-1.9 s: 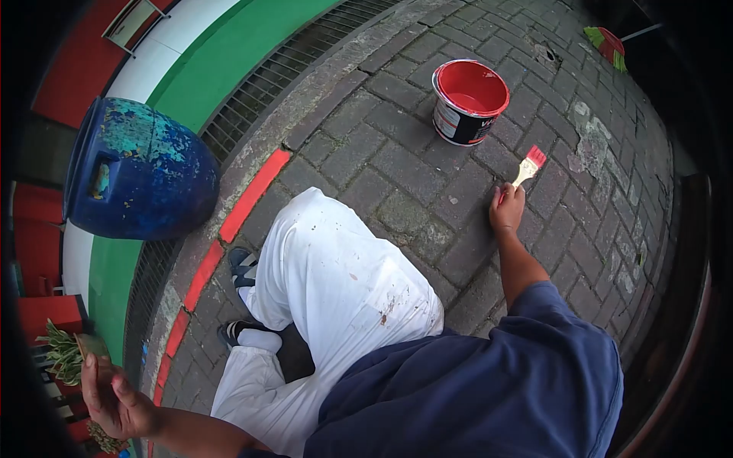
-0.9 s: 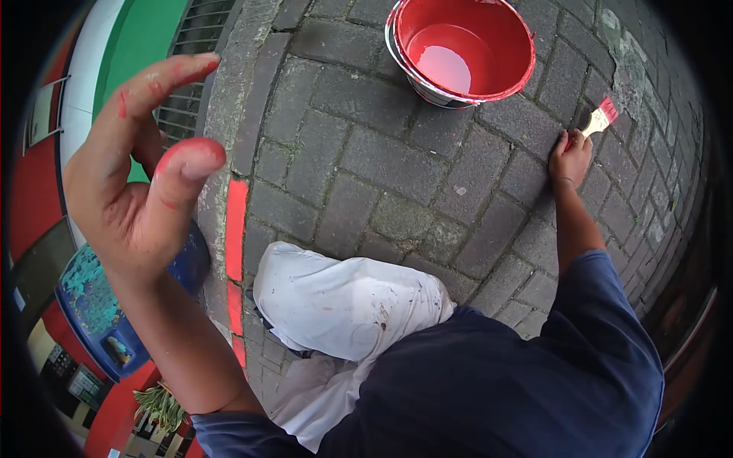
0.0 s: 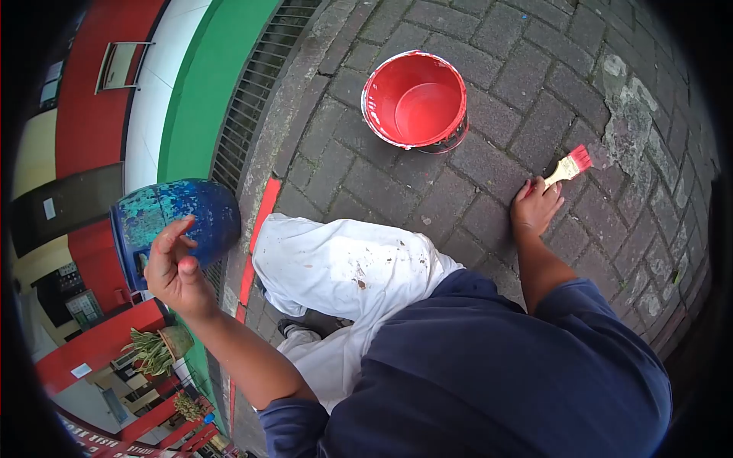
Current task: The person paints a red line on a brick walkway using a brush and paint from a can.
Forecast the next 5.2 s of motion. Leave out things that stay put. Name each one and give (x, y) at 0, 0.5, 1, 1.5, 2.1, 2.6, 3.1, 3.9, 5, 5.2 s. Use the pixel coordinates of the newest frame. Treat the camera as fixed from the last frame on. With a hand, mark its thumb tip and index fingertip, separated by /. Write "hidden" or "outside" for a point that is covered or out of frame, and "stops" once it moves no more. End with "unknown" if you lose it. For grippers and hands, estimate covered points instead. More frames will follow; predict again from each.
paintbrush with wooden red-tipped handle: (561, 173) (561, 172) (557, 169) (535, 115) (407, 92) (406, 95) (414, 96) (466, 117) (475, 88) (458, 58)
left hand: (192, 260)/(179, 213) (212, 397)/(177, 319) (218, 439)/(188, 398) (239, 281)/(244, 273) (273, 272)/(276, 268) (277, 267)/(279, 265) (281, 264)/(281, 262) (285, 267)/(286, 265) (295, 269)/(291, 263) (303, 265)/(283, 255)
right hand: (531, 182)/(540, 178) (529, 182)/(539, 176) (530, 183)/(540, 174) (536, 152)/(540, 128) (398, 86)/(413, 78) (400, 89)/(414, 79) (420, 95)/(428, 84) (472, 126)/(476, 110) (508, 96)/(502, 95) (495, 74)/(482, 75)

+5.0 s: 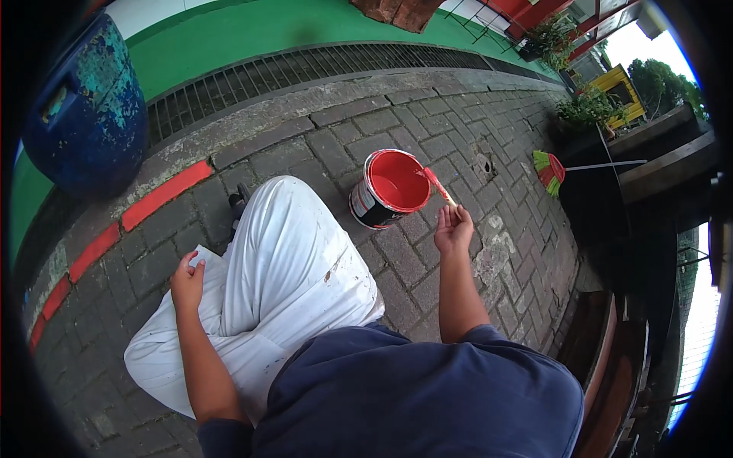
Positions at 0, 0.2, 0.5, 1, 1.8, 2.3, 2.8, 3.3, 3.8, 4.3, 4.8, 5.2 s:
paintbrush with wooden red-tipped handle: (444, 195) (455, 176) (405, 111) (257, 126) (283, 124) (226, 137) (227, 137) (238, 135) (225, 132) (228, 142) (220, 141) (283, 115)
left hand: (201, 262)/(195, 253) (209, 263)/(189, 239) (225, 242)/(200, 217) unknown
right hand: (461, 206)/(456, 205) (468, 192)/(463, 189) (422, 122)/(414, 117) (264, 118)/(263, 120) (283, 116)/(285, 118) (227, 130)/(229, 133) (228, 132)/(230, 132) (237, 129)/(239, 131) (224, 128)/(226, 129) (230, 139)/(231, 136) (219, 137)/(222, 137) (279, 111)/(283, 113)

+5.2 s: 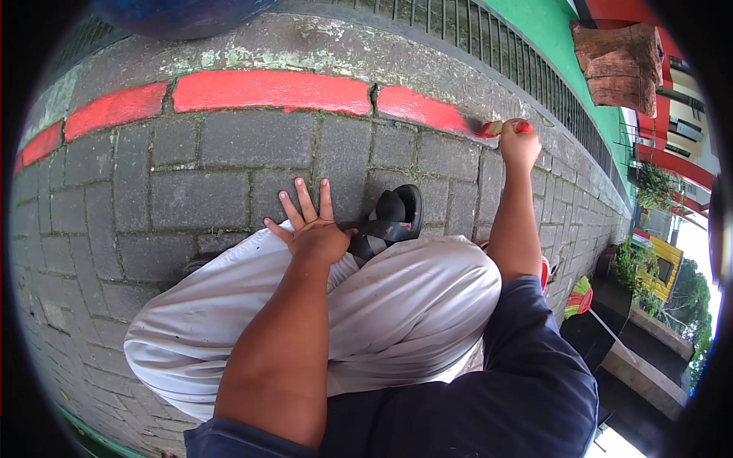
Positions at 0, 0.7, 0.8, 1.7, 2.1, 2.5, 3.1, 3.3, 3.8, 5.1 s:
paintbrush with wooden red-tipped handle: (500, 128) (479, 119) (452, 110) (443, 106) (454, 107) (474, 120) (446, 111) (457, 102) (464, 111) (526, 277)
right hand: (502, 121)/(501, 123) (478, 115)/(480, 117) (455, 107)/(453, 106) (447, 101)/(447, 100) (459, 104)/(457, 102) (471, 116)/(471, 119) (450, 107)/(450, 106) (466, 98)/(463, 99) (473, 106)/(470, 107) (532, 279)/(531, 277)

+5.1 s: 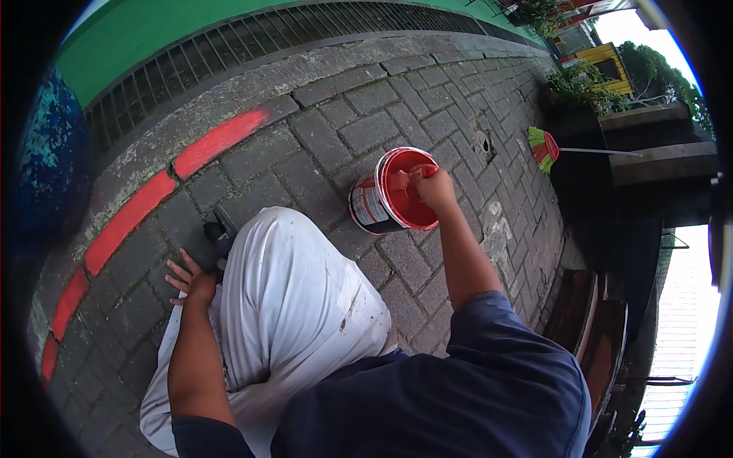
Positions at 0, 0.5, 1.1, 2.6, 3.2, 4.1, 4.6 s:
paintbrush with wooden red-tipped handle: (410, 177) (406, 178) (454, 215) (455, 193) (270, 104) (290, 88) (272, 97)
right hand: (416, 174)/(417, 173) (402, 178)/(408, 175) (455, 218)/(456, 209) (477, 206)/(469, 202) (278, 95)/(277, 96) (288, 83)/(292, 84) (271, 90)/(273, 92)

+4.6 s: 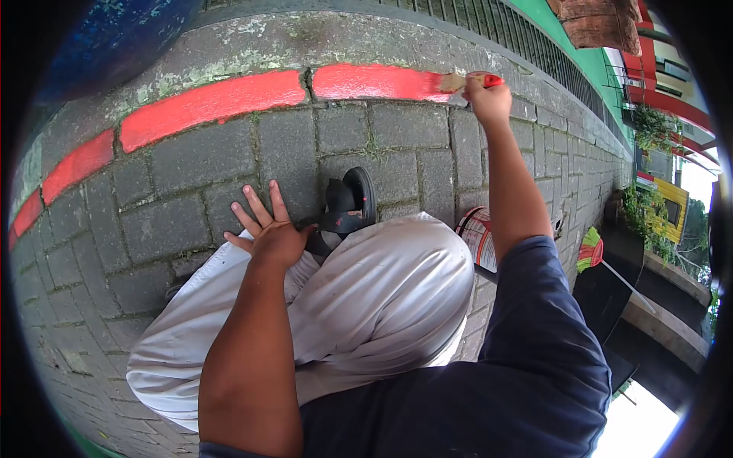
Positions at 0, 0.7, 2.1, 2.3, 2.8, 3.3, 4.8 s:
paintbrush with wooden red-tipped handle: (463, 82) (491, 88) (363, 65) (362, 56) (361, 51) (362, 53) (404, 77)
right hand: (468, 77)/(465, 78) (494, 83)/(497, 87) (374, 57)/(371, 59) (374, 46)/(367, 48) (365, 43)/(365, 43) (366, 44)/(367, 50) (410, 71)/(407, 71)

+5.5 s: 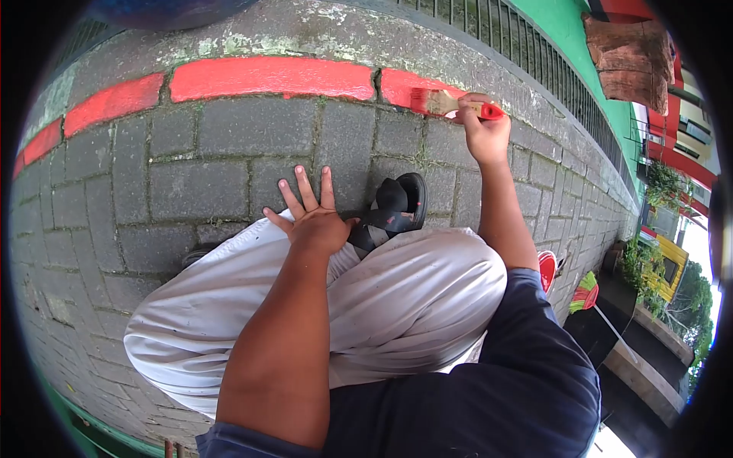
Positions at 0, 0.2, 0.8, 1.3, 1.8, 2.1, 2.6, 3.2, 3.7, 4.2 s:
paintbrush with wooden red-tipped handle: (454, 105) (480, 113) (475, 121) (473, 121) (469, 102) (517, 134) (505, 124) (503, 131) (477, 120) (492, 129)
right hand: (460, 103)/(459, 101) (486, 111)/(485, 109) (480, 132)/(479, 124) (480, 130)/(478, 121) (481, 107)/(479, 101) (519, 131)/(521, 130) (507, 125)/(507, 122) (507, 133)/(507, 129) (482, 118)/(482, 114) (498, 133)/(499, 125)

